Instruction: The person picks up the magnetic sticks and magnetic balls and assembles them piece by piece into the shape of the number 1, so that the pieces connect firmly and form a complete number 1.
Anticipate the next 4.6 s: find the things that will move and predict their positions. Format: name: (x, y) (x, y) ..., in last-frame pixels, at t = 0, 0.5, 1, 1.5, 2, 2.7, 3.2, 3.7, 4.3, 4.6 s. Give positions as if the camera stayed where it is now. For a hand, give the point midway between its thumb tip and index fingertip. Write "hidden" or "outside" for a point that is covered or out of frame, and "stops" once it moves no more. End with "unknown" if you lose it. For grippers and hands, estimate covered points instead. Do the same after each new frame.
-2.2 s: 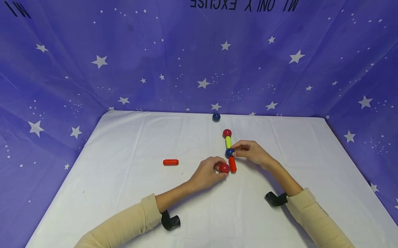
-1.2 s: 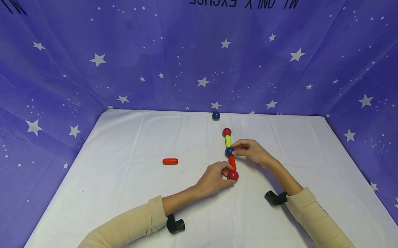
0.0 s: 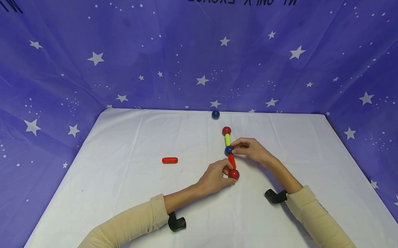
red magnetic stick: (170, 161) (170, 161) (170, 161) (170, 161) (170, 161) (170, 161) (170, 161) (170, 160) (188, 165) (199, 171)
left hand: (234, 177) (233, 177) (233, 177) (233, 177) (232, 176) (194, 160) (170, 156) (172, 161) (189, 166) (200, 171)

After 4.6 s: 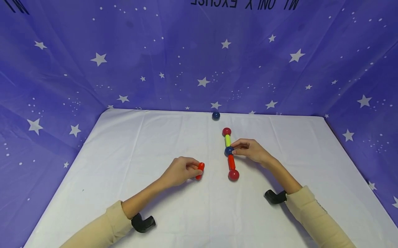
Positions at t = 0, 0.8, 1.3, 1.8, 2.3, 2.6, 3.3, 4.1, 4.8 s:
red magnetic stick: (200, 171) (229, 188) (234, 189) stops
left hand: (200, 172) (230, 189) (234, 191) (235, 190) (235, 189) (236, 189) (235, 189) (236, 188) (233, 186)

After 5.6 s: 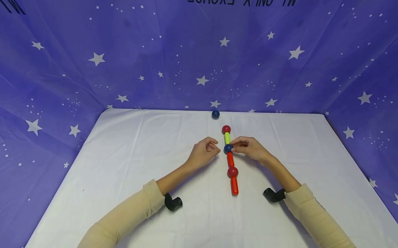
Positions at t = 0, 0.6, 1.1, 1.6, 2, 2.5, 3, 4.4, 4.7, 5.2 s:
blue magnetic ball: (215, 114) (215, 114) (216, 115) (215, 113) (215, 114) (215, 115) (214, 120) (221, 160) (221, 165) (222, 172)
left hand: (217, 147) (213, 120) (215, 111) (215, 110) (216, 113) (216, 114) (215, 119) (222, 161) (222, 167) (223, 175)

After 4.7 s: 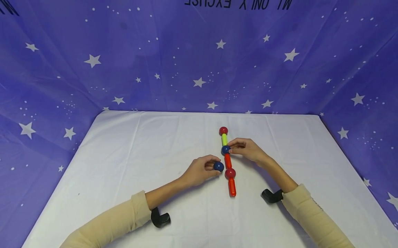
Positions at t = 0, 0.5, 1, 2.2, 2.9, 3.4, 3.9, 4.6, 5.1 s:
blue magnetic ball: (219, 167) (220, 173) (222, 178) (223, 187) (225, 195) (228, 201) (229, 203) stops
left hand: (220, 169) (221, 176) (223, 181) (225, 190) (227, 197) (230, 204) (232, 206) stops
right hand: (228, 149) (227, 149) (227, 149) (236, 157) (236, 182) (232, 186) stops

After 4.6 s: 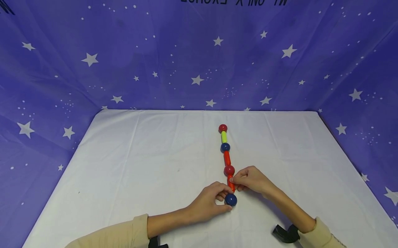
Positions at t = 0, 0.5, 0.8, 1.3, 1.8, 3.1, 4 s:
red magnetic ball: (229, 171) (229, 171) (229, 171) (228, 170) (228, 170) (220, 170) (214, 169)
red magnetic stick: (231, 185) (231, 185) (231, 184) (230, 184) (231, 183) (222, 183) (216, 182)
blue magnetic ball: (231, 200) (231, 200) (232, 199) (232, 199) (233, 199) (224, 198) (218, 198)
red, yellow and blue ball-and-stick chain: (225, 147) (224, 147) (223, 148) (223, 147) (223, 147) (217, 147) (211, 147)
left hand: (232, 203) (232, 203) (233, 203) (233, 202) (234, 203) (226, 202) (219, 201)
right hand: (232, 184) (232, 184) (232, 184) (231, 183) (231, 183) (222, 183) (216, 182)

